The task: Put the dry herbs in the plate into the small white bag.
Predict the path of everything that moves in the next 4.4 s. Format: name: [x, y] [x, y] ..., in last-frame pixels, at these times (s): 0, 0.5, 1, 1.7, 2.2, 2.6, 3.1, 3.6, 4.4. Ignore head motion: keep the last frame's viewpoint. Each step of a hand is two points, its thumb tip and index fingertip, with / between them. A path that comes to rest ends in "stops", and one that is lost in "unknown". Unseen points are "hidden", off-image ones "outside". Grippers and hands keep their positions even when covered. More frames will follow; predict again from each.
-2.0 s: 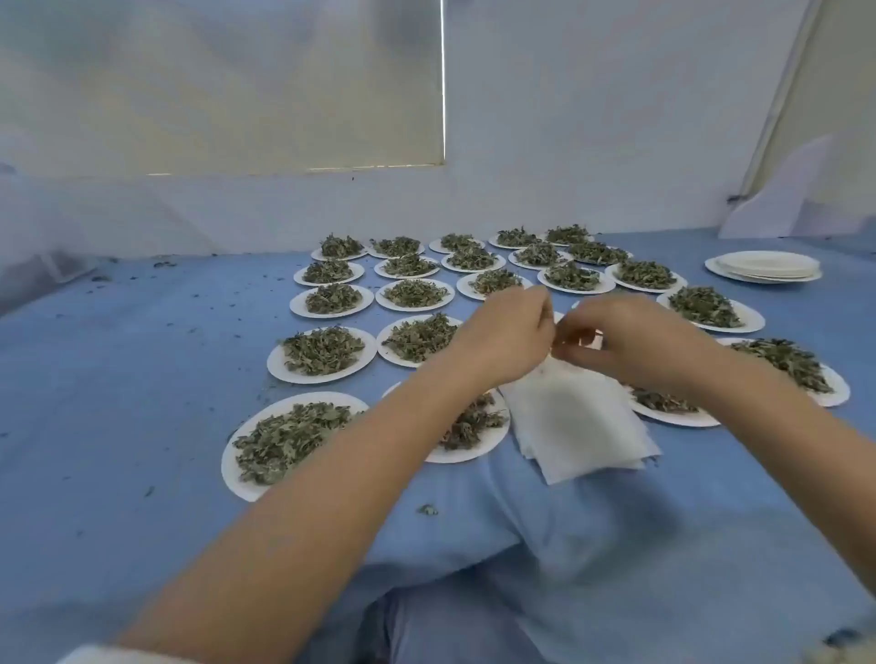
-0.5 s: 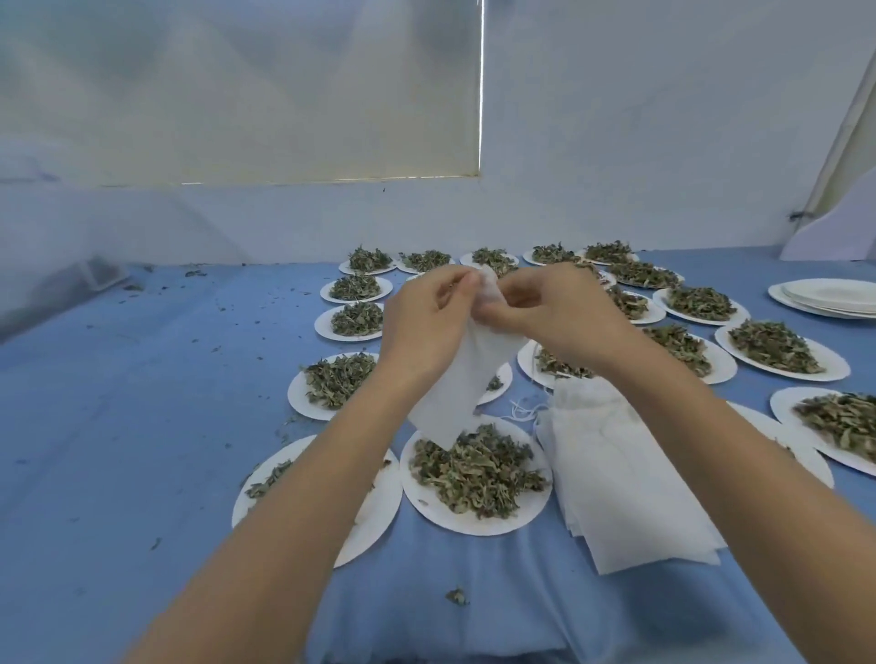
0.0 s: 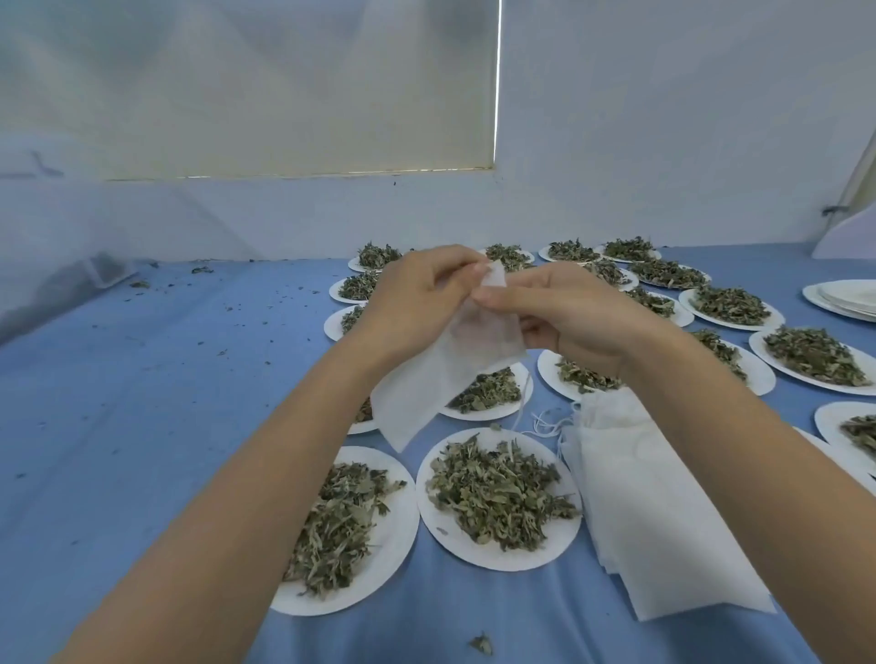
small white drawstring bag: [445, 363] [431, 341] [431, 345] [344, 431] [345, 438] [385, 432] [419, 405] [433, 410] [420, 401]
bunch of dried green herbs: [498, 493] [498, 493] [498, 493] [498, 493] [498, 493] [487, 412] [481, 394] [476, 397] [469, 391]
left hand: [486, 262]/[503, 267] [451, 284]/[472, 261] [462, 365]/[469, 275] [379, 447]/[402, 387] [388, 452]/[406, 384] [428, 450]/[433, 378] [465, 419]/[452, 346] [475, 422]/[456, 388] [480, 416]/[464, 369]
right hand: [477, 297]/[461, 314] [460, 308]/[432, 313] [482, 316]/[433, 321] [465, 471]/[462, 448] [469, 478]/[458, 458] [467, 421]/[460, 379] [465, 405]/[466, 373] [454, 390]/[430, 394] [451, 392]/[447, 374]

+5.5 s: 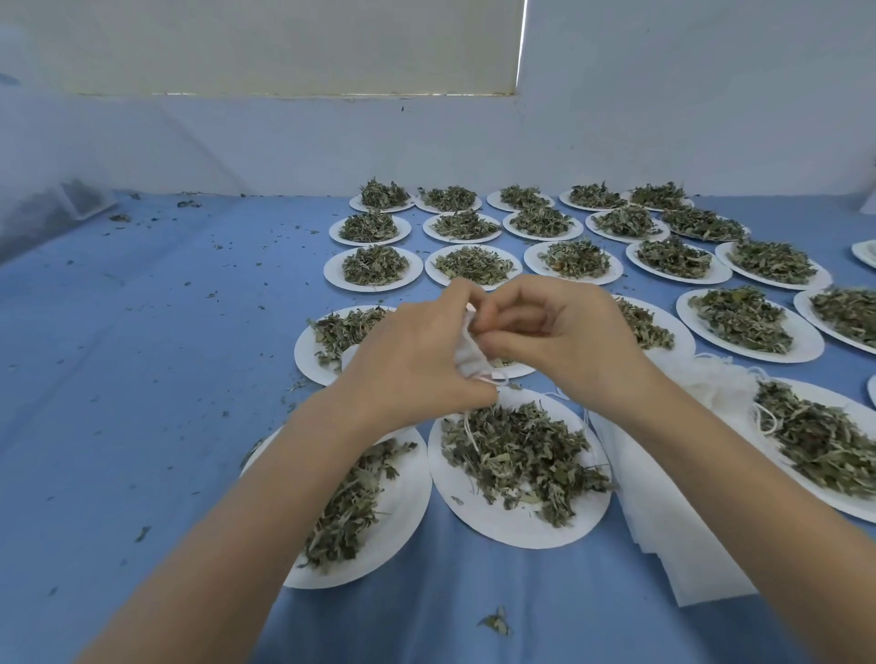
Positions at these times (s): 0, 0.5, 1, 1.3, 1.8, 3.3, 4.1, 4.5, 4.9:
small white drawstring bag: [445, 356] [448, 356] [422, 365] [433, 374] [452, 377] [434, 375] [466, 379] [467, 376] [471, 382]
bunch of dried green herbs: [487, 342] [520, 458] [520, 458] [520, 458] [512, 359] [511, 452] [533, 349] [521, 353] [511, 367]
left hand: [487, 383]/[486, 316] [495, 389]/[492, 300] [451, 387]/[442, 333] [466, 401]/[461, 340] [499, 404]/[480, 359] [449, 400]/[452, 331] [489, 411]/[486, 352] [497, 403]/[488, 352] [522, 407]/[491, 369]
right hand: [472, 350]/[474, 330] [468, 356]/[448, 315] [518, 451]/[511, 402] [532, 430]/[524, 417] [495, 378]/[481, 347] [543, 505]/[520, 429] [509, 370]/[511, 338] [508, 363]/[482, 341] [504, 392]/[499, 397]

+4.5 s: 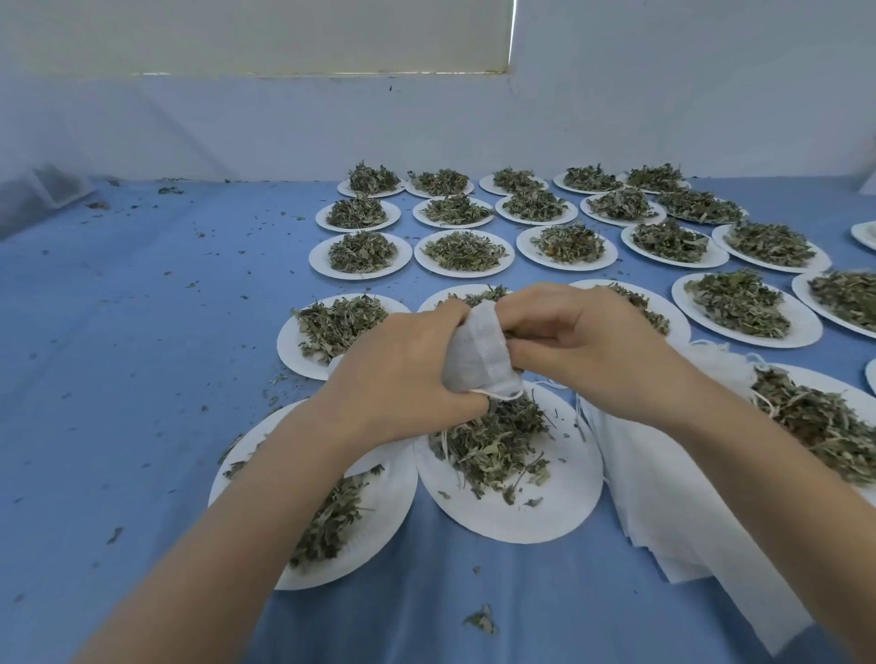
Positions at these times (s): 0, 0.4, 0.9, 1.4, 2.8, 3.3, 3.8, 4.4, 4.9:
small white drawstring bag: [452, 367] [456, 373] [449, 370] [446, 368] [458, 368] [449, 366] [418, 368] [439, 378] [465, 377]
bunch of dried green herbs: [506, 342] [497, 357] [491, 351] [493, 347] [490, 441] [490, 441] [490, 441] [535, 369] [516, 348]
left hand: [483, 395]/[474, 341] [509, 398]/[477, 359] [501, 385]/[463, 363] [501, 384]/[458, 348] [497, 384]/[491, 339] [478, 384]/[477, 316] [438, 385]/[449, 312] [456, 395]/[472, 315] [496, 395]/[487, 345]
right hand: [493, 353]/[465, 330] [490, 383]/[485, 388] [492, 368]/[473, 333] [499, 364]/[498, 322] [483, 361]/[452, 340] [497, 334]/[473, 316] [510, 427]/[488, 389] [541, 375]/[527, 373] [499, 364]/[489, 336]

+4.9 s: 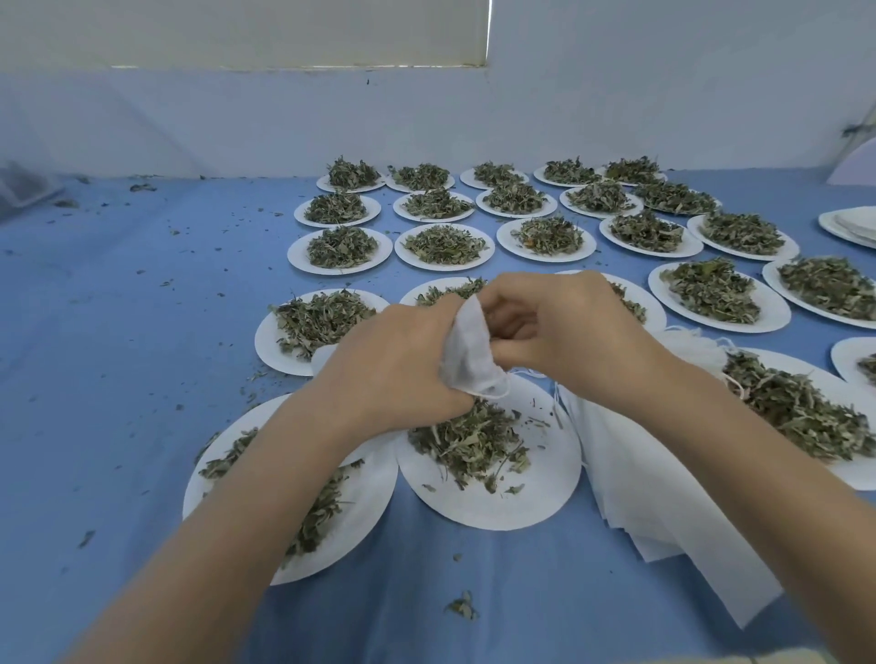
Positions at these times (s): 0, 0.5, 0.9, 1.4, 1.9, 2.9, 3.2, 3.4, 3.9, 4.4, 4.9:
small white drawstring bag: [442, 367] [437, 360] [434, 357] [385, 353] [368, 360] [412, 365] [430, 361] [432, 355] [428, 342] [411, 347] [412, 348]
bunch of dried green herbs: [490, 335] [472, 337] [454, 430] [454, 430] [454, 430] [497, 342] [495, 329] [500, 326] [487, 316] [469, 321] [468, 327]
left hand: [474, 384]/[464, 335] [487, 380]/[458, 334] [480, 386]/[468, 300] [397, 373]/[390, 337] [379, 381]/[386, 339] [427, 392]/[428, 349] [466, 388]/[459, 356] [467, 381]/[442, 347] [471, 368]/[457, 339] [462, 373]/[441, 336] [449, 372]/[418, 344]
right hand: [476, 353]/[465, 325] [465, 352]/[440, 358] [451, 359]/[434, 358] [441, 352]/[418, 307] [437, 442]/[432, 391] [476, 355]/[462, 329] [464, 343]/[444, 306] [489, 347]/[447, 316] [469, 318]/[446, 301] [471, 328]/[437, 305] [462, 343]/[423, 325]

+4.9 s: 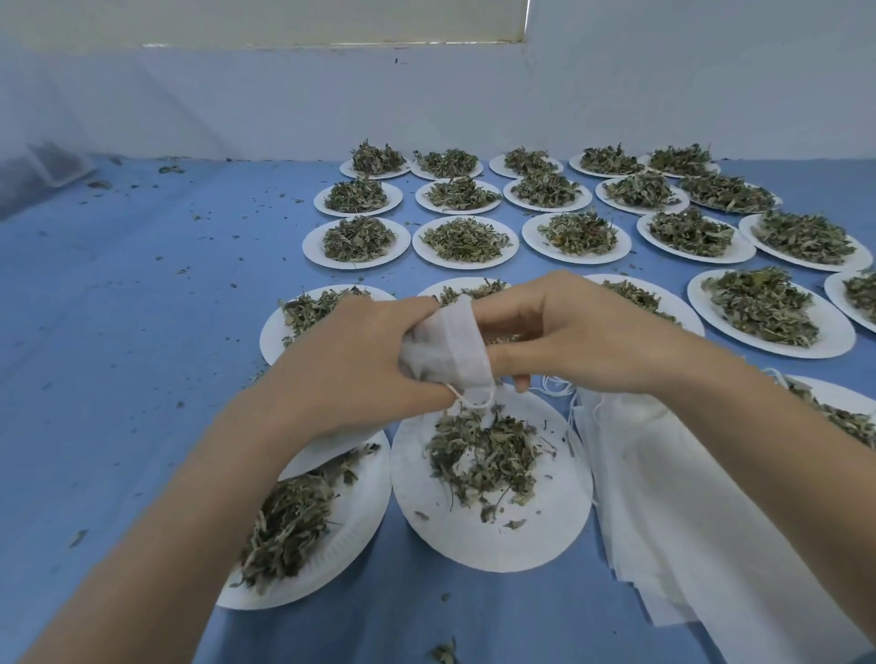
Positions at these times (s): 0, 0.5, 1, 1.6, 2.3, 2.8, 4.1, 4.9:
small white drawstring bag: [411, 366] [413, 387] [400, 381] [366, 415] [379, 411] [395, 399] [334, 422] [367, 429]
bunch of dried green herbs: [472, 348] [486, 458] [486, 458] [486, 458] [487, 362] [489, 354] [484, 460] [466, 387]
left hand: [449, 394]/[417, 361] [484, 401]/[441, 374] [450, 410]/[435, 345] [382, 449]/[389, 388] [400, 445]/[410, 386] [444, 418]/[424, 368] [374, 442]/[368, 380] [395, 461]/[396, 395]
right hand: [463, 368]/[420, 346] [458, 369]/[438, 392] [439, 373]/[408, 328] [489, 476]/[457, 418] [460, 379]/[441, 371] [455, 372]/[419, 350] [437, 467]/[439, 415] [461, 407]/[445, 398]

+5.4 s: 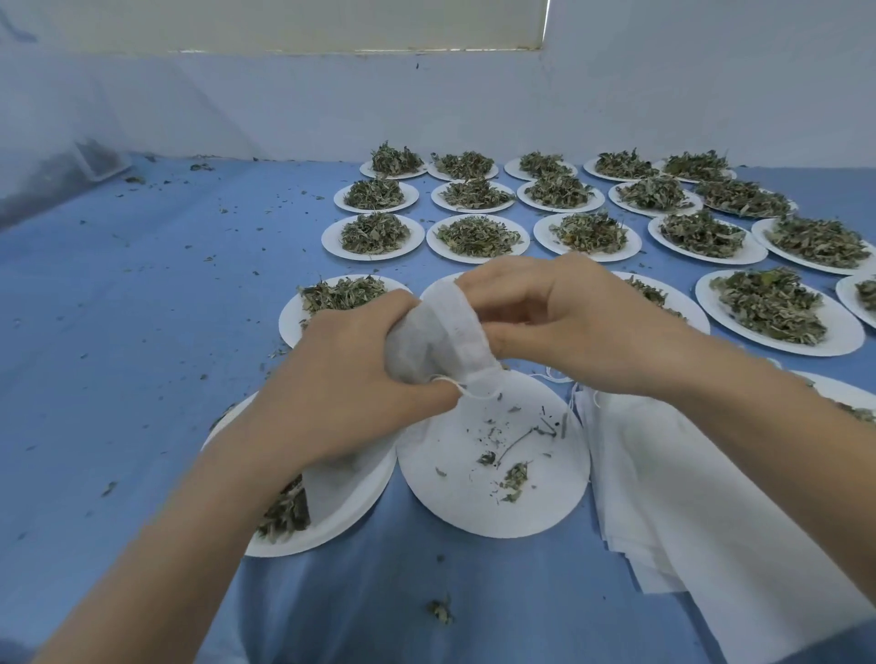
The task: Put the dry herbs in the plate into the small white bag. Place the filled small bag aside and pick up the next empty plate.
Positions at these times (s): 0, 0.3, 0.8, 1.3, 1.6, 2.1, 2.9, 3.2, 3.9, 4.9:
small white drawstring bag: [407, 376] [427, 384] [388, 424] [359, 440] [357, 454] [369, 482] [415, 403] [387, 386] [340, 351] [176, 217]
white paper plate: [493, 453] [493, 453] [493, 453] [493, 453] [493, 453] [493, 453] [493, 453] [493, 453] [482, 415] [249, 203]
bunch of dried green herbs: [468, 331] [445, 365] [402, 399] [373, 417] [372, 430] [386, 452] [427, 375] [397, 351] [343, 307] hidden
left hand: [457, 389]/[442, 333] [486, 391]/[460, 359] [426, 424]/[408, 386] [398, 439]/[387, 397] [400, 451]/[385, 416] [408, 480]/[389, 451] [490, 398]/[446, 345] [461, 360]/[419, 319] [411, 306]/[371, 288] [174, 206]/[121, 195]
right hand: [457, 343]/[421, 320] [458, 354]/[424, 344] [526, 367]/[491, 368] [518, 427]/[460, 426] [507, 494]/[470, 466] [500, 443]/[482, 448] [483, 357]/[445, 346] [517, 531]/[504, 364] [512, 525]/[494, 330] [220, 226]/[282, 188]

